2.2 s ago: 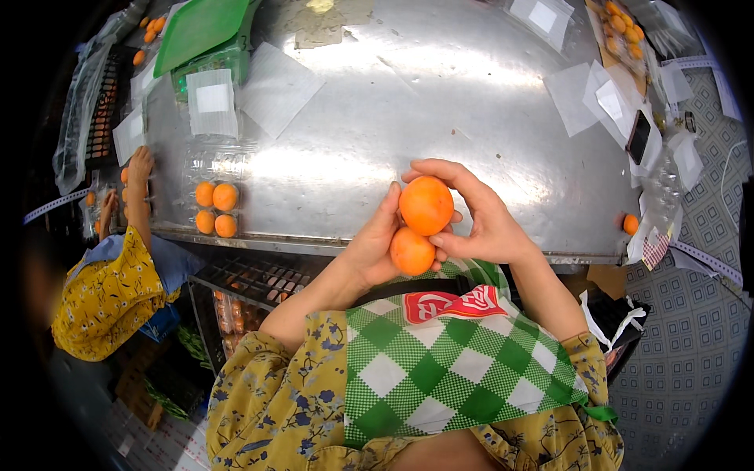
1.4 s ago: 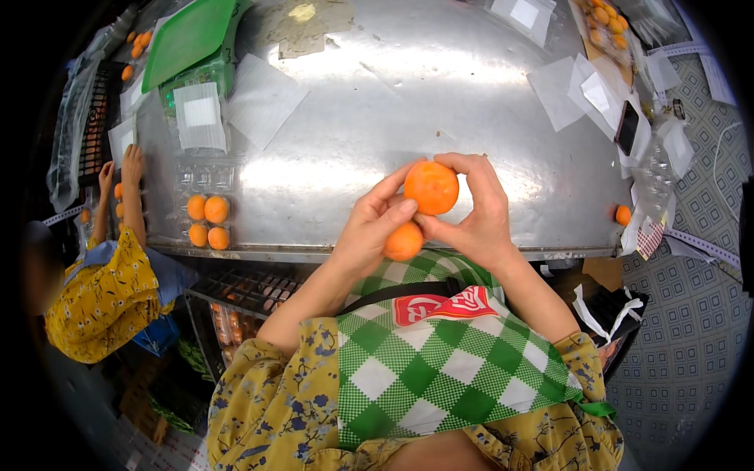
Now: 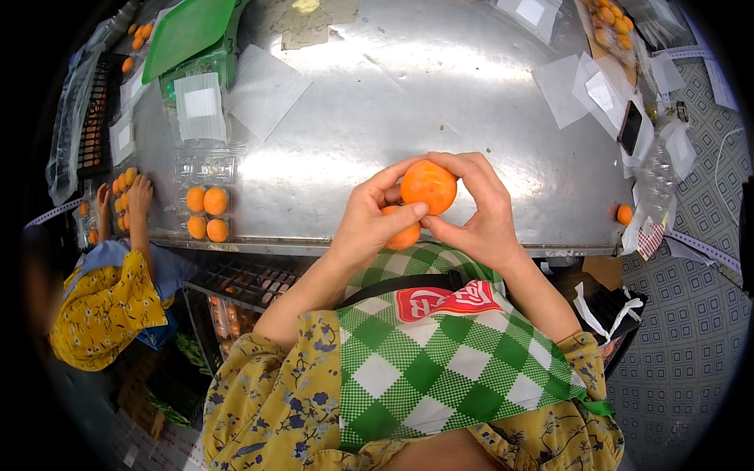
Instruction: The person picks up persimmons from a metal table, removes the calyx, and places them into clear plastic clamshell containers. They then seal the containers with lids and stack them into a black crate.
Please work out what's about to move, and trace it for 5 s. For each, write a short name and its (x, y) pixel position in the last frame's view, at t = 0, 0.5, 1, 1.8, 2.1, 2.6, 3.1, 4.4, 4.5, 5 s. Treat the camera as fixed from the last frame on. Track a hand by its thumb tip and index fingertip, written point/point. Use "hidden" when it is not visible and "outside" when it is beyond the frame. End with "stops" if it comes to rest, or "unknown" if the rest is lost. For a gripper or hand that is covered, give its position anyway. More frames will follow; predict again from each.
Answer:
large orange persimmon: (429, 187) (394, 184) (333, 187) (367, 205) (365, 204) (373, 203) (378, 199) (391, 202) stops
small orange persimmon: (401, 230) (376, 230) (329, 232) (358, 247) (356, 248) (368, 251) (373, 247) (383, 247) (381, 246) (382, 255)
dull orange persimmon: hidden hidden (387, 230) (437, 187) (455, 177) (439, 194) (426, 190) (429, 188) (428, 187) (441, 190)
left hand: (424, 206)/(423, 158) (385, 196)/(387, 160) (317, 196)/(336, 168) (335, 197)/(386, 187) (329, 193)/(385, 184) (345, 189)/(405, 183) (346, 190)/(397, 174) (366, 195)/(403, 175) (362, 192)/(401, 174) (357, 194)/(409, 179)
right hand: (432, 211)/(435, 159) (411, 208)/(414, 151) (393, 228)/(372, 222) (462, 201)/(427, 151) (463, 206)/(445, 141) (438, 230)/(434, 159) (433, 219)/(427, 165) (443, 194)/(430, 171) (444, 192)/(430, 170) (439, 214)/(438, 160)

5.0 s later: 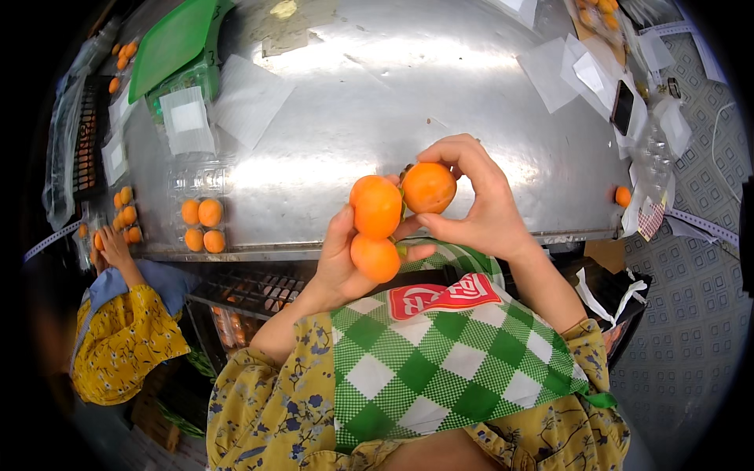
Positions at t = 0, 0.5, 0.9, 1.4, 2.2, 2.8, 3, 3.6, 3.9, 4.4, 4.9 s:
large orange persimmon: (376, 206) (387, 216) (383, 216) (351, 203) (369, 191) (381, 189) (372, 190) (339, 165) (352, 153) (353, 164) (354, 171)
small orange persimmon: (375, 257) (387, 264) (383, 264) (356, 249) (376, 234) (386, 230) (378, 231) (349, 195) (359, 184) (358, 197) (359, 208)
dull orange persimmon: (429, 187) (435, 192) (429, 192) (407, 192) (411, 200) (424, 196) (415, 195) (381, 159) (394, 149) (396, 161) (399, 169)
orange persimmon with a dark spot: (622, 195) (622, 195) (622, 195) (622, 195) (626, 194) (572, 114) (536, 65) (446, 14) (442, 36) (443, 47) (441, 34)
left hand: (344, 199)/(397, 178) (355, 215)/(407, 184) (359, 211)/(405, 182) (326, 197)/(366, 177) (358, 179)/(394, 176) (366, 175)/(403, 172) (355, 180)/(396, 175) (316, 161)/(360, 148) (330, 146)/(373, 138) (332, 156)/(375, 147) (323, 166)/(378, 154)
right hand: (429, 212)/(424, 157) (454, 214)/(426, 166) (448, 207)/(424, 166) (412, 213)/(407, 161) (615, 184)/(635, 188) (581, 142)/(592, 125) (545, 102)/(558, 71) (441, 23)/(437, 11) (462, 24)/(427, 32) (464, 37)/(430, 39) (471, 31)/(426, 30)

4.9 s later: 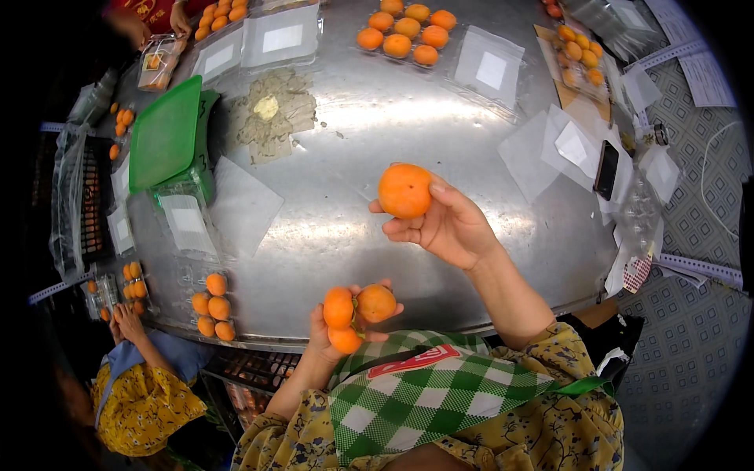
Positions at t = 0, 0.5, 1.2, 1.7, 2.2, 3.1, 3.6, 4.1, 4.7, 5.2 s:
large orange persimmon: (339, 306) (340, 309) (338, 310) (336, 312) (313, 297) (300, 291) (298, 290) (301, 293) (305, 293) (307, 297)
small orange persimmon: (345, 338) (346, 340) (345, 342) (343, 343) (324, 327) (312, 319) (310, 317) (314, 319) (319, 321) (321, 326)
dull orange persimmon: (377, 303) (378, 305) (377, 307) (373, 308) (348, 289) (332, 281) (329, 279) (333, 283) (342, 286) (343, 291)
orange persimmon with a dark spot: (405, 191) (423, 181) (443, 169) (424, 140) (372, 1) (340, 7) (341, 10) (341, 10) (355, 32) (377, 35)
left hand: (313, 304)/(359, 289) (314, 306)/(360, 291) (318, 306)/(357, 293) (316, 304)/(354, 292) (294, 295)/(326, 282) (281, 293)/(311, 273) (279, 292)/(309, 273) (285, 292)/(311, 278) (292, 289)/(317, 275) (289, 294)/(318, 277)
right hand: (436, 177)/(394, 171) (449, 172)/(419, 165) (444, 189)/(447, 139) (428, 155)/(434, 112) (365, 12)/outside (344, 7)/outside (348, 8)/(342, 8) (348, 9)/(341, 10) (352, 44)/(353, 25) (374, 48)/(372, 30)

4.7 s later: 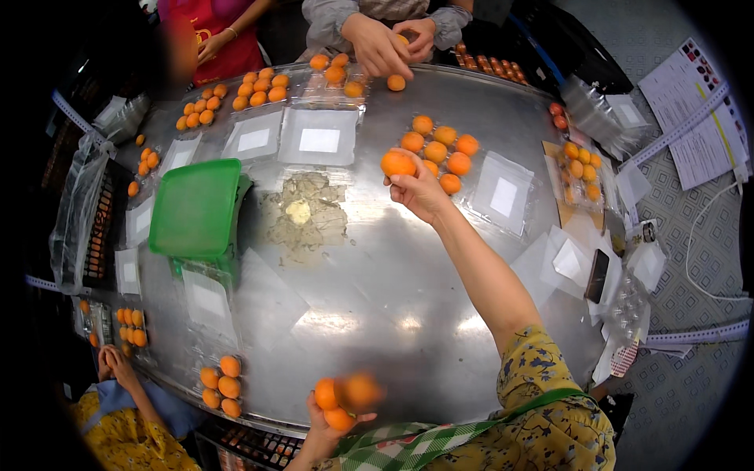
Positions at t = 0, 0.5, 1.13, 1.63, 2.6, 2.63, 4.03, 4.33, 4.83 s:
large orange persimmon: (326, 393) (329, 398) (339, 408) (347, 420) (352, 426) (352, 425) (352, 424) (349, 423) (344, 421)
small orange persimmon: (338, 418) (341, 423) (353, 434) (359, 445) (364, 450) (364, 449) (365, 448) (362, 447) (359, 444)
dull orange persimmon: (360, 391) (363, 396) (374, 406) (383, 418) (388, 423) (388, 423) (388, 422) (385, 421) (380, 418)
orange persimmon with a dark spot: (398, 165) (418, 176) (461, 264) (476, 334) (487, 352) (488, 352) (492, 346) (491, 346) (462, 362)
left hand: (314, 388)/(338, 379) (313, 393)/(341, 383) (319, 403)/(356, 393) (327, 415)/(365, 405) (332, 419)/(372, 411) stops
right hand: (392, 175)/(392, 150) (415, 187)/(412, 163) (474, 283)/(440, 259) (483, 358)/(462, 302) (468, 376)/(486, 324) (468, 375)/(486, 324) (493, 366)/(494, 318) (494, 367)/(494, 319) (464, 380)/(457, 339)

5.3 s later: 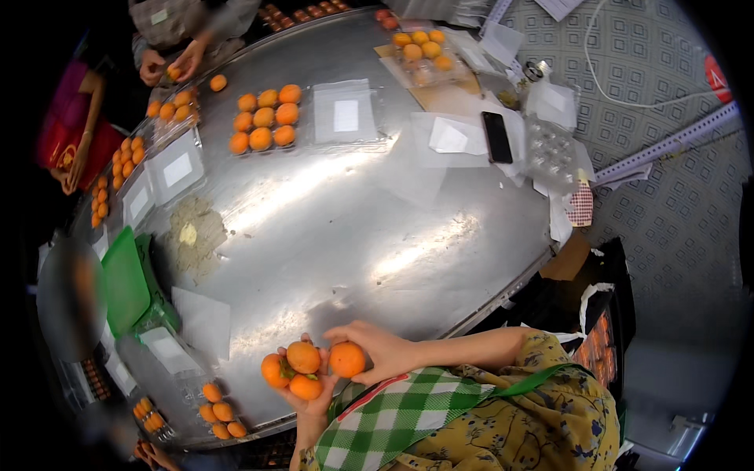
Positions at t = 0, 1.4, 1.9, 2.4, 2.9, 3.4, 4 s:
large orange persimmon: (277, 370) (345, 368) (325, 377) (272, 417) (265, 439) (243, 407) (251, 402)
small orange persimmon: (305, 386) (371, 391) (353, 399) (306, 432) (300, 449) (272, 416) (275, 412)
dull orange persimmon: (303, 357) (380, 360) (360, 369) (304, 406) (289, 425) (261, 392) (266, 388)
orange persimmon with a dark spot: (346, 359) (407, 388) (389, 394) (342, 430) (328, 435) (283, 408) (278, 402)
clear plastic clamshell container: (551, 133) (543, 131) (564, 133) (428, 265) (249, 335) stops
white foam sheet: hidden hidden (554, 105) (466, 196) (325, 272) (329, 247) (220, 304)
white foam sheet: hidden hidden hidden (481, 160) (421, 218) stops
left hand: (271, 372)/(281, 350) (322, 371)/(357, 345) (303, 379)/(338, 356) (268, 419)/(277, 397) (263, 442)/(266, 422) (238, 408)/(241, 390) (244, 402)/(247, 384)
right hand: (358, 375)/(328, 334) (554, 156)/(550, 150) (586, 128)/(588, 121) (435, 331)/(432, 329) (323, 360)/(314, 350) (337, 250)/(334, 245) (239, 316)/(233, 298)

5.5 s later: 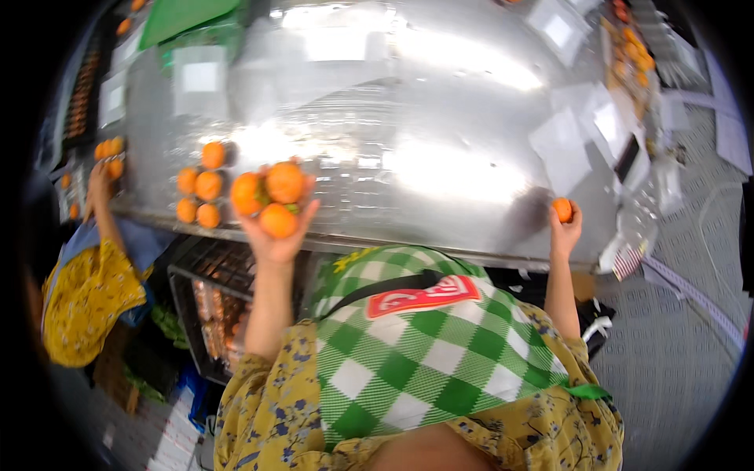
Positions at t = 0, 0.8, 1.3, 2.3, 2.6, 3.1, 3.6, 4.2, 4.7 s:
large orange persimmon: (249, 194) (320, 180) (299, 204) (323, 187) (327, 182) (305, 137) (301, 129) stops
small orange persimmon: (278, 220) (332, 219) (311, 235) (318, 224) (319, 223) (317, 221) (314, 217) (318, 206) (321, 210)
dull orange persimmon: (285, 183) (357, 183) (342, 156) (336, 139) (332, 135) stops
orange persimmon with a dark spot: (562, 210) (573, 252) (573, 252) (573, 252) (573, 252) (573, 252) (573, 252) (573, 252) hidden
left hand: (234, 196)/(265, 165) (292, 173)/(339, 160) (273, 200)/(313, 180) (304, 197)/(313, 179) (301, 193)/(315, 177) (291, 191)/(310, 172) (276, 194)/(311, 173) (273, 216)/(297, 199) (278, 235)/(290, 226)
right hand: (552, 207)/(569, 201) (466, 198)/(473, 152) (346, 172)/(334, 136) (337, 152)/(335, 124) (336, 146)/(329, 118) (304, 152)/(296, 124) (315, 211)/(293, 184) (329, 225)/(316, 188) (333, 221)/(316, 196)

